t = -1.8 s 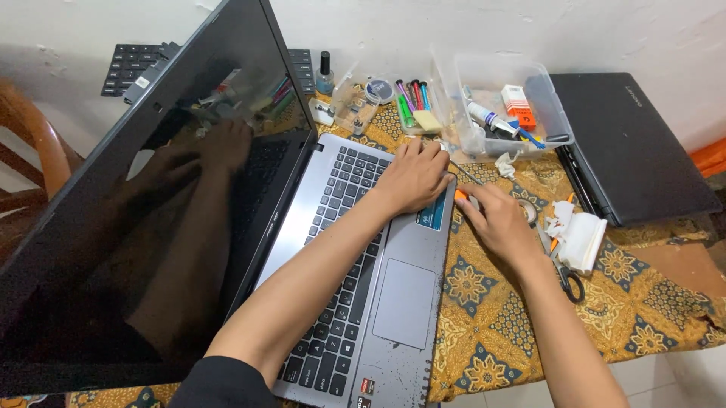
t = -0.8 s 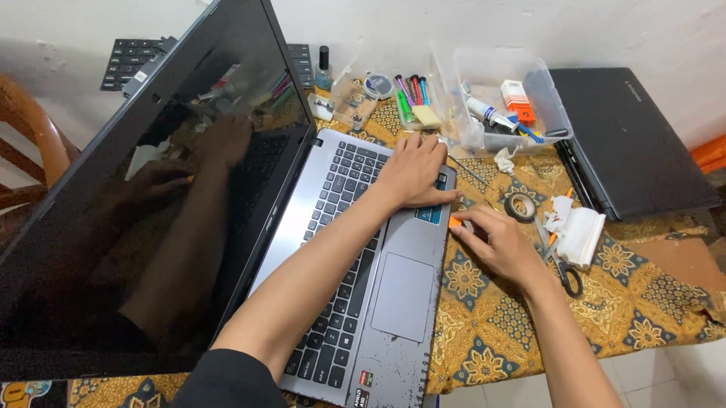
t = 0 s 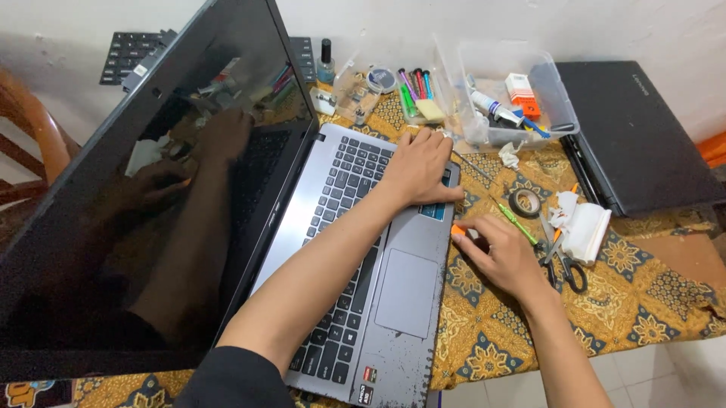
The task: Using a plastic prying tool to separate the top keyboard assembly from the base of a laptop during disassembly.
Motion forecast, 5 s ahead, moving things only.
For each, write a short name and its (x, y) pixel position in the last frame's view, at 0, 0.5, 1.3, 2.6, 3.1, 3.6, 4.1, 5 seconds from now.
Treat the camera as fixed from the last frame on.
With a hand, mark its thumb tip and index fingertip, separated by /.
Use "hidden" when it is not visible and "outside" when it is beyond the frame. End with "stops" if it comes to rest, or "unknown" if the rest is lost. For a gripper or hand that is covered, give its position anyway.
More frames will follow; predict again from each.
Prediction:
orange plastic prying tool: (459, 230) (456, 251) (448, 250) (464, 203) (371, 125) (340, 117) (335, 117) (351, 126)
left hand: (467, 192)/(442, 161) (467, 192)/(441, 162) (466, 190)/(440, 161) (461, 184)/(442, 152) (335, 160)/(325, 143) (332, 233)/(307, 199) (358, 213)/(315, 179) (352, 141)/(337, 124)
right hand: (455, 239)/(453, 230) (456, 259)/(450, 245) (453, 258)/(448, 243) (465, 211)/(465, 199) (377, 129)/(367, 120) (343, 112)/(336, 117) (342, 114)/(333, 111) (354, 122)/(351, 118)

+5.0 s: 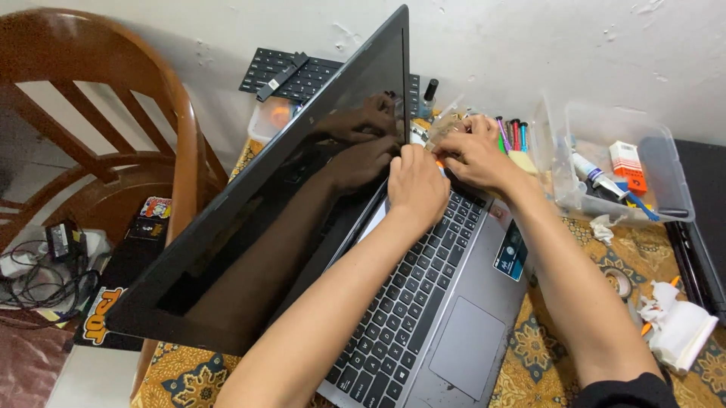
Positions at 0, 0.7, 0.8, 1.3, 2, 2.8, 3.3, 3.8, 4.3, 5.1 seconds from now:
orange plastic prying tool: (439, 164) hidden hidden hidden hidden hidden hidden (570, 229) (532, 212) hidden
left hand: (440, 180)/(428, 161) (439, 172)/(430, 160) (440, 172)/(431, 160) (467, 182)/(457, 171) (486, 188)/(481, 184) (486, 186)/(483, 182) (495, 193)/(490, 187) (500, 195)/(495, 190) (522, 206)/(513, 198) (526, 205)/(515, 198)
right hand: (443, 161)/(441, 157) (459, 175)/(456, 165) (466, 178)/(461, 169) (498, 191)/(494, 183) (512, 193)/(509, 188) (524, 201)/(525, 200) (521, 194)/(523, 192) (571, 225)/(580, 228) (535, 204)/(536, 213) (540, 212)/(537, 221)

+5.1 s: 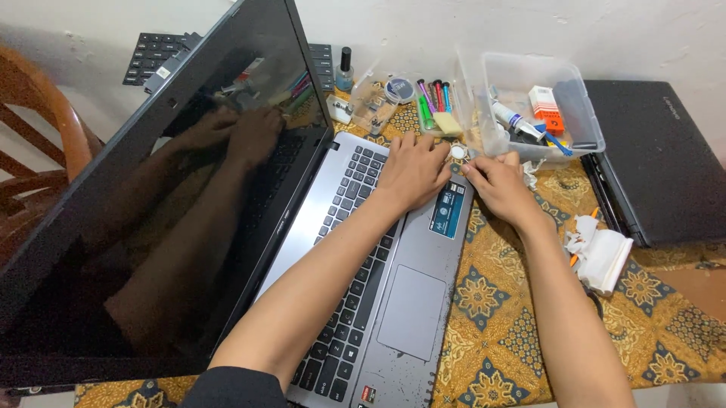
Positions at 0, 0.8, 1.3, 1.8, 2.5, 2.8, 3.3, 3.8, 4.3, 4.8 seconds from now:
orange plastic prying tool: hidden (479, 202) (476, 207) (474, 215) (470, 239) (464, 268) (453, 319) (444, 367) (440, 389) (438, 391)
left hand: (451, 163)/(441, 158) (449, 166)/(440, 159) (450, 165)/(440, 158) (450, 163)/(439, 159) (449, 165)/(435, 163) (449, 165)/(435, 165) (455, 184)/(451, 165) (474, 257)/(464, 241) (472, 258)/(470, 238) (470, 258)/(476, 235)
right hand: (467, 168)/(467, 177) (474, 212)/(481, 193) (477, 214)/(477, 198) (473, 225)/(473, 208) (468, 252)/(468, 233) (464, 282)/(463, 263) (454, 333)/(453, 315) (440, 380)/(445, 370) (438, 400)/(444, 387) (439, 397)/(445, 386)

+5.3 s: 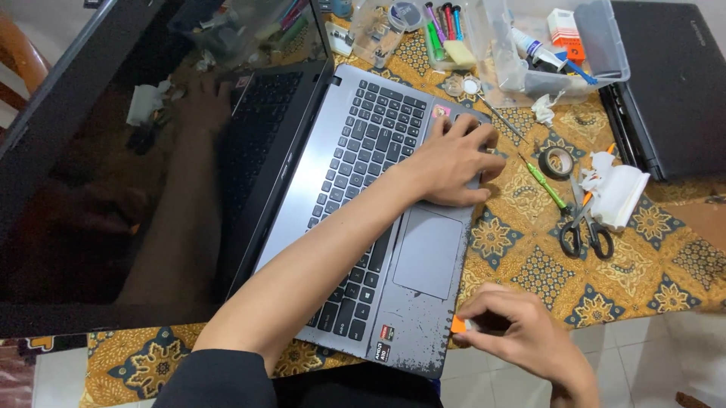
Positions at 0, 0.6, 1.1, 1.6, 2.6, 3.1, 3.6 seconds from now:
orange plastic prying tool: (459, 325) (461, 320) (488, 282) (519, 164) hidden hidden (597, 311)
open silver-grey laptop: (309, 172) (309, 172) (309, 172) (309, 172) (303, 174) (311, 178) (318, 225)
left hand: (491, 195)/(490, 174) (490, 197)/(487, 176) (486, 202)/(489, 177) outside outside outside outside
right hand: (456, 333)/(460, 320) (458, 336)/(464, 321) (485, 300)/(482, 276) (496, 155)/(493, 176) unknown

